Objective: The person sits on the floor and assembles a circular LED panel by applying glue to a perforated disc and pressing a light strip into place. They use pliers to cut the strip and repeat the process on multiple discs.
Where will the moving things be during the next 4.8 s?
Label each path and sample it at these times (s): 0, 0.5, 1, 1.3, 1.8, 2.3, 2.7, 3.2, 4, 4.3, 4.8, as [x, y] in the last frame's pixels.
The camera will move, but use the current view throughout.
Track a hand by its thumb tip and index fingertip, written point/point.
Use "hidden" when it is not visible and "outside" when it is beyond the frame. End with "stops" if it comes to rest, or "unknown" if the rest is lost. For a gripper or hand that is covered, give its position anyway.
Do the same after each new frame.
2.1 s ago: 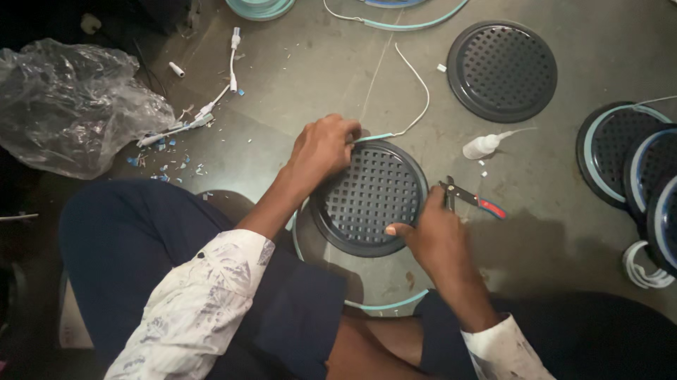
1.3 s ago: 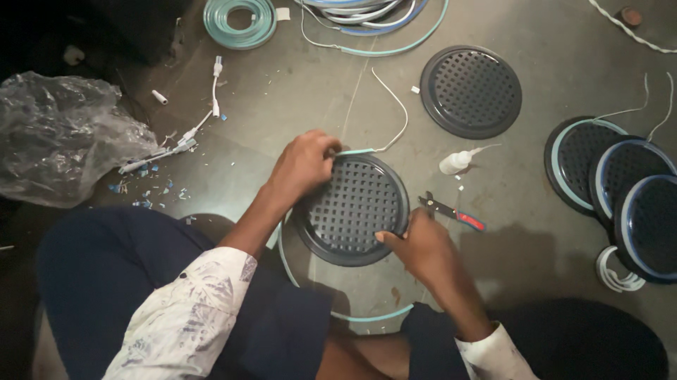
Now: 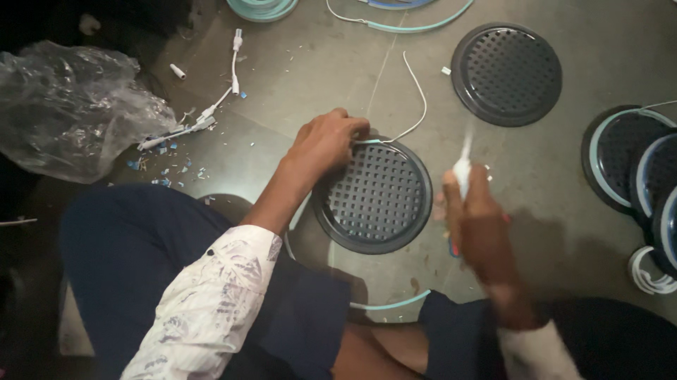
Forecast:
white glue bottle with long nozzle: [462, 174] [453, 178] [470, 162] [468, 154] [462, 159] [452, 161] [441, 159] [439, 156] [444, 157] [459, 160] [497, 156]
left hand: [346, 144]/[365, 134] [354, 144]/[364, 131] [364, 144]/[370, 134] [361, 149]/[368, 140] [351, 147]/[368, 139] stops
right hand: [447, 183]/[457, 182] [437, 183]/[451, 176] [457, 164]/[458, 150] [458, 165]/[469, 145] [460, 170]/[465, 147] [456, 169]/[461, 151] [452, 170]/[451, 149] [449, 167]/[451, 148] [453, 167]/[456, 150] [462, 170]/[467, 155] [488, 159]/[506, 146]

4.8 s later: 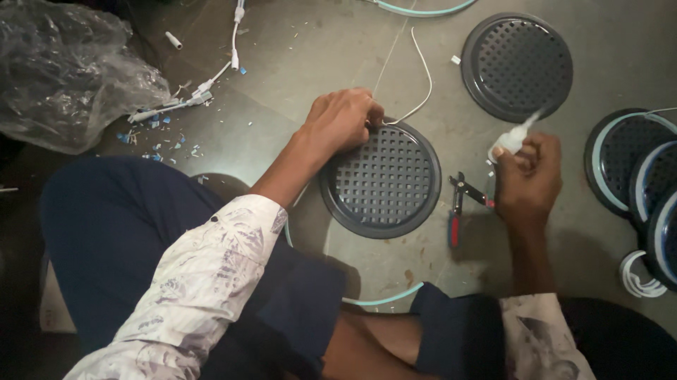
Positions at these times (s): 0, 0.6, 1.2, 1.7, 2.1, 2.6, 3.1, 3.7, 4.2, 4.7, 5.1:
light blue LED strip with white wire: [288, 231] [288, 231] [294, 231] [353, 233] [358, 219] [351, 215] [359, 215] stops
left hand: [361, 123]/[376, 125] [363, 123]/[378, 122] [364, 128]/[378, 122] [361, 124]/[378, 119] [361, 121]/[378, 119] [346, 126]/[379, 117] [347, 134]/[382, 117] [358, 133]/[381, 116] [354, 137]/[382, 115] stops
right hand: [499, 146]/[519, 134] [463, 193]/[465, 190] [349, 290]/[341, 275] [428, 237]/[413, 232] [441, 204]/[435, 192] [380, 232]/[370, 221] [417, 191]/[421, 185] [428, 173]/[429, 168] [430, 172]/[433, 168] stops

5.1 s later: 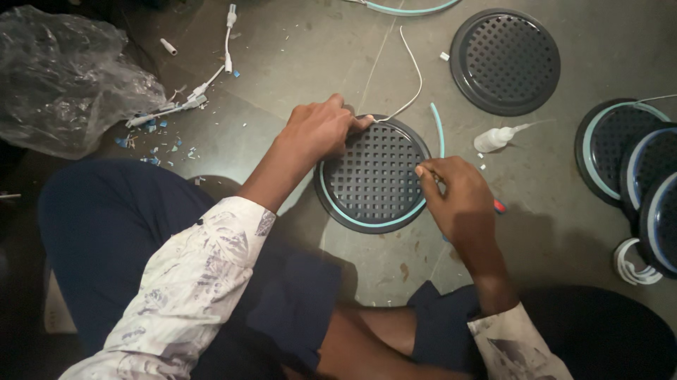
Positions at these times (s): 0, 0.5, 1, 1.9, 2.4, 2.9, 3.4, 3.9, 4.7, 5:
white glue bottle with long nozzle: [494, 138] [494, 138] [494, 138] [494, 138] [494, 138] [494, 138] [494, 138] [494, 137] [429, 121] [426, 125]
left hand: [341, 143]/[372, 118] [340, 144]/[372, 120] [345, 135]/[370, 117] [342, 131]/[371, 113] [330, 130]/[335, 124] [342, 126]/[350, 119] [342, 124]/[356, 121] [339, 127]/[355, 124] [338, 138]/[352, 132] [339, 134]/[351, 131]
right hand: [421, 173]/[424, 167] [420, 173]/[422, 168] [422, 174]/[424, 168] [424, 172]/[426, 166] [398, 187]/[417, 155] [403, 186]/[423, 162] [486, 173]/[533, 159] [478, 149]/[504, 125] [437, 136]/[443, 113] [438, 139]/[440, 114]

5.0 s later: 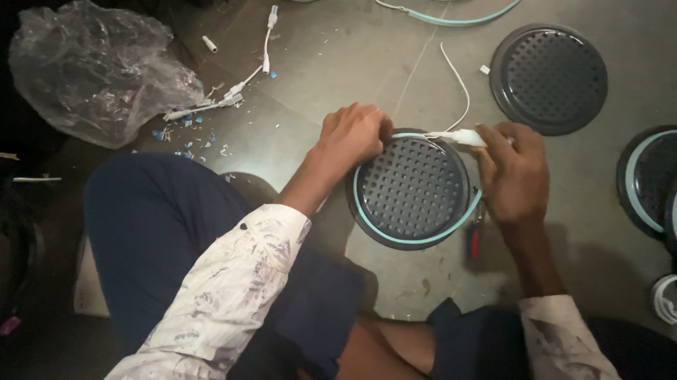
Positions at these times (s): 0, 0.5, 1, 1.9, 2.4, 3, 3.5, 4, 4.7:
white glue bottle with long nozzle: [472, 137] [470, 137] [467, 135] [511, 147] [550, 175] [544, 173] stops
red-handled cutting pliers: [477, 220] [477, 220] [477, 220] [477, 220] [477, 220] [477, 220] [494, 219] [505, 234] [519, 230]
left hand: [373, 140]/[385, 138] [375, 138]/[387, 138] [377, 141]/[387, 137] [377, 139]/[387, 137] [378, 141]/[386, 136] [375, 140]/[384, 137] [376, 140]/[384, 137] [375, 142]/[384, 141] [361, 149]/[385, 136]
right hand: [475, 152]/[479, 127] [477, 150]/[473, 132] [472, 147]/[470, 131] [516, 165]/[522, 147] [535, 185]/[551, 171] [529, 180]/[548, 176] [471, 233]/[501, 205] [482, 219]/[513, 205] [455, 212]/[473, 186]

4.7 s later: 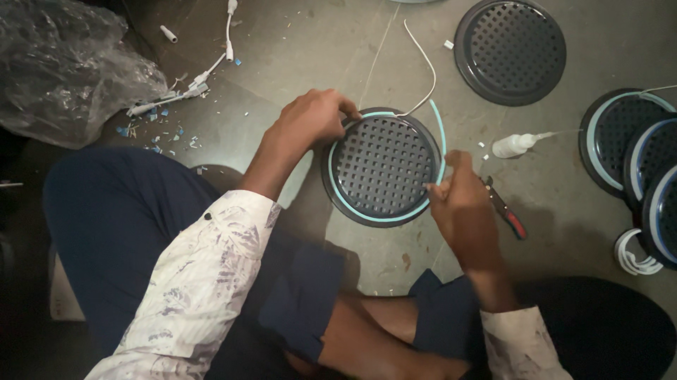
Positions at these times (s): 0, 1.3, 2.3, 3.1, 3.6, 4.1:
light blue LED strip with white wire: [350, 209] [331, 198] stops
white glue bottle with long nozzle: [513, 145] [513, 145] [513, 145] [457, 121] [441, 122] [435, 120]
left hand: [332, 130]/[356, 116] [350, 140]/[388, 118] [346, 127]/[361, 114] stops
right hand: [430, 188]/[445, 161] [414, 205]/[428, 238] [499, 162]/[527, 145] [451, 130]/[458, 108] [442, 136]/[446, 113] [441, 131]/[441, 113]

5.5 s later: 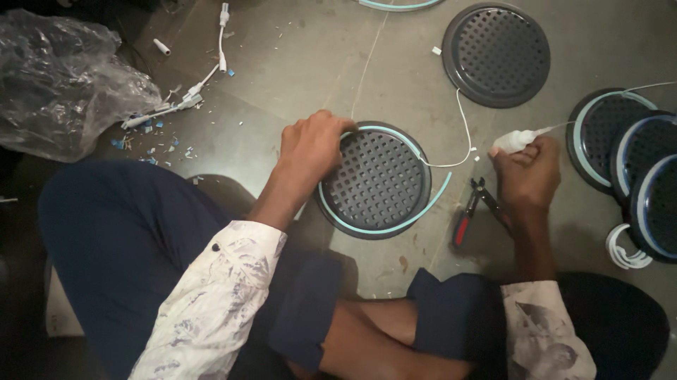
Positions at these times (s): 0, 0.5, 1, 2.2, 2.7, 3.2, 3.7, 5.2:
black perforated disc: [372, 180] [375, 180] [376, 185] [376, 175] [377, 173] [380, 172] stops
light blue LED strip with white wire: [325, 205] [327, 203] [325, 206] [324, 189] [324, 182] [328, 159] [331, 165] [332, 164]
white glue bottle with long nozzle: [514, 140] [520, 139] [520, 139] [520, 139] [520, 139] [520, 139] [520, 139] [496, 122]
left hand: [333, 143]/[354, 128] [332, 144]/[356, 125] [336, 150]/[364, 128] [356, 130]/[387, 114] [349, 121]/[360, 105] [356, 114]/[355, 112] [351, 126]/[372, 117] [356, 120]/[373, 116]
right hand: [494, 151]/[520, 141] [431, 185]/[443, 178] [421, 187]/[437, 193] [434, 155]/[426, 136] [428, 154]/[430, 138] [438, 160]/[444, 167] [438, 159]/[423, 134] [490, 135]/[496, 110]

